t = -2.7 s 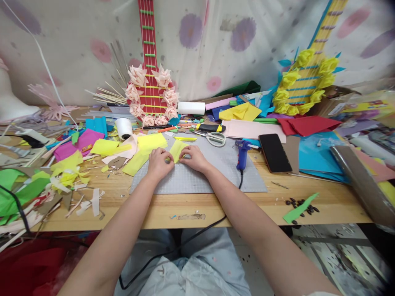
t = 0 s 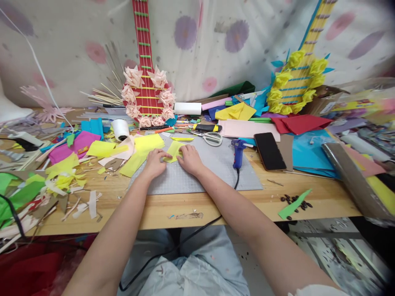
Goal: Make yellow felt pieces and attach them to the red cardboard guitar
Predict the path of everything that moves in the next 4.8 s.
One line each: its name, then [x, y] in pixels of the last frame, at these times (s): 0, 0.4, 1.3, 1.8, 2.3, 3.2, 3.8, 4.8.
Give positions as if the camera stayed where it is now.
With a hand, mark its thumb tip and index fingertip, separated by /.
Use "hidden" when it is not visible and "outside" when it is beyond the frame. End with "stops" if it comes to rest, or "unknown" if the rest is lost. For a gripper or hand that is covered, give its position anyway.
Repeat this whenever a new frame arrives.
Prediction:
left hand: [163, 162]/[171, 157] [166, 156]/[169, 155] [176, 156]/[178, 147] [178, 156]/[176, 145] [179, 156]/[178, 156] [184, 161]/[177, 157] [170, 157]/[174, 156] [163, 154]/[168, 152]
right hand: [178, 157]/[179, 152] [182, 152]/[181, 147] [184, 158]/[180, 148] [185, 157]/[180, 148] [186, 157]/[179, 148] [186, 156]/[179, 148] [180, 159]/[178, 149] [190, 138]/[187, 137]

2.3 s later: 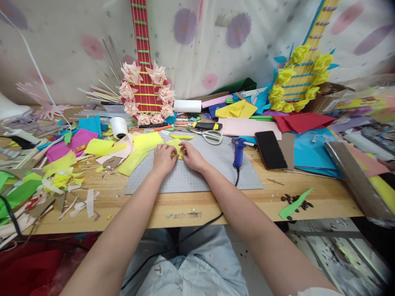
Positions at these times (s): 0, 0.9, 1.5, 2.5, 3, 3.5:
left hand: [178, 155]/[176, 155] [183, 160]/[176, 156] [169, 156]/[173, 155] [161, 152]/[166, 151] stops
right hand: [185, 155]/[178, 146] [184, 155]/[178, 146] [179, 158]/[177, 148] [189, 136]/[185, 135] unknown

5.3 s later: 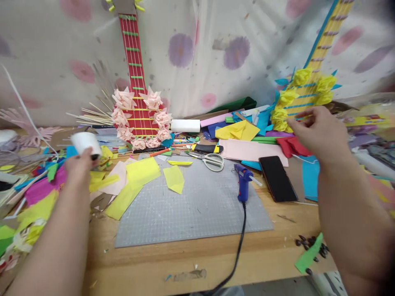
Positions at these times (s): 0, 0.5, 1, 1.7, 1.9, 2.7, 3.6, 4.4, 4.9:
right hand: [284, 124]/[291, 120] [189, 182]/[190, 182] [174, 193]/[176, 186] [183, 188]/[176, 180] [179, 189]/[172, 183] [173, 194]/[169, 193] [177, 187]/[175, 180] [176, 189]/[174, 185] [180, 188]/[176, 185]

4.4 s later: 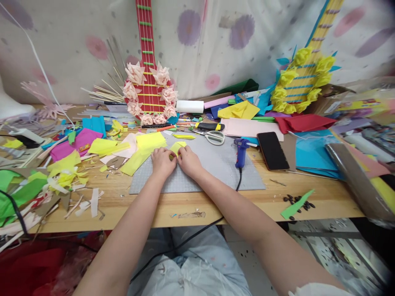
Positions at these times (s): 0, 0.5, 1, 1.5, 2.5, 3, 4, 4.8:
left hand: [175, 158]/[175, 157] [164, 157]/[170, 146] [171, 153]/[173, 153] [174, 159]/[182, 153] [177, 154]/[176, 146] [178, 155]/[178, 155] [173, 155]/[176, 154] [173, 153]/[174, 153]
right hand: [180, 156]/[178, 154] [184, 156]/[180, 155] [191, 152]/[186, 147] [186, 156]/[182, 152] stops

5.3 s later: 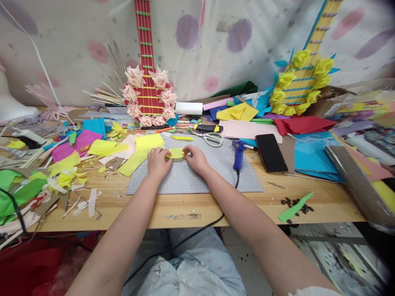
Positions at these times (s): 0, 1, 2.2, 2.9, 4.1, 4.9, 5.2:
small yellow felt piece: [176, 153] [176, 151] [177, 151] [176, 151] [174, 162] [176, 150] [177, 153]
left hand: [170, 158]/[171, 155] [170, 155]/[169, 149] [174, 156]/[174, 156] [167, 157]/[172, 155] [179, 155]/[184, 154] [166, 149]/[171, 146] [169, 157]/[173, 149]
right hand: [189, 157]/[182, 152] [185, 154]/[183, 151] [183, 154]/[183, 153] [186, 156]/[183, 153] [197, 149]/[200, 144] [185, 155]/[179, 148] [187, 152]/[181, 150]

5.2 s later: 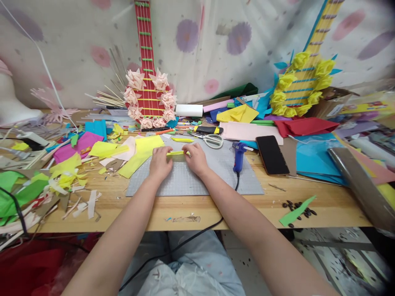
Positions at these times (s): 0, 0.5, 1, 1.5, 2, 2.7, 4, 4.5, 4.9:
left hand: [168, 159]/[173, 151] [168, 160]/[171, 154] [169, 155]/[166, 148] [170, 156]/[166, 148] [169, 156]/[167, 151] [174, 157]/[174, 157] [174, 156]/[180, 154] [177, 157]/[178, 157] [173, 159]/[176, 157]
right hand: [187, 154]/[181, 151] [184, 159]/[182, 154] [185, 156]/[183, 152] [185, 156]/[183, 153] [184, 156]/[183, 154] [179, 157]/[182, 154] [189, 154]/[187, 149] [183, 156]/[183, 156] [184, 157]/[182, 156]

